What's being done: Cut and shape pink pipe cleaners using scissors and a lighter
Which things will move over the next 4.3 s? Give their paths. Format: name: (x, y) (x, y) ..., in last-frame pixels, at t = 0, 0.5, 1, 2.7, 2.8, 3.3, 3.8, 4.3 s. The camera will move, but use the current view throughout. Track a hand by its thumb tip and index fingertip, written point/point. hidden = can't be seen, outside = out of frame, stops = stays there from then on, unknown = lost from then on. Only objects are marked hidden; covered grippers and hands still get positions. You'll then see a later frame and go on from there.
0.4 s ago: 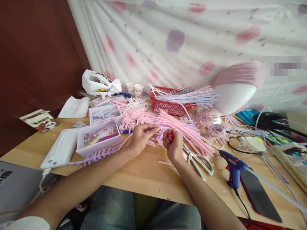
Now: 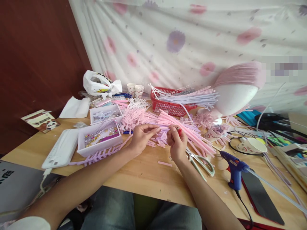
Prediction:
red lighter: (179, 132) (181, 133) (179, 133) (177, 148) (178, 141) (173, 124) (171, 131) (168, 134)
short pink pipe cleaner piece: (164, 128) (164, 129) (163, 129) (152, 155) stops
short pink pipe cleaner piece: (165, 164) (165, 164) (165, 164) hidden hidden (158, 123) (161, 125) (162, 126)
left hand: (162, 130)/(160, 128) (162, 129)/(160, 129) (162, 131)/(160, 129) (152, 147)/(152, 151) (153, 140)/(153, 145) (161, 121)/(159, 124) (160, 125)/(157, 124) (160, 125)/(157, 124)
right hand: (173, 127)/(169, 130) (172, 126)/(169, 130) (168, 127)/(168, 132) (169, 149)/(169, 153) (167, 141)/(167, 145) (160, 123)/(161, 123) (174, 122)/(165, 129) (170, 125)/(164, 136)

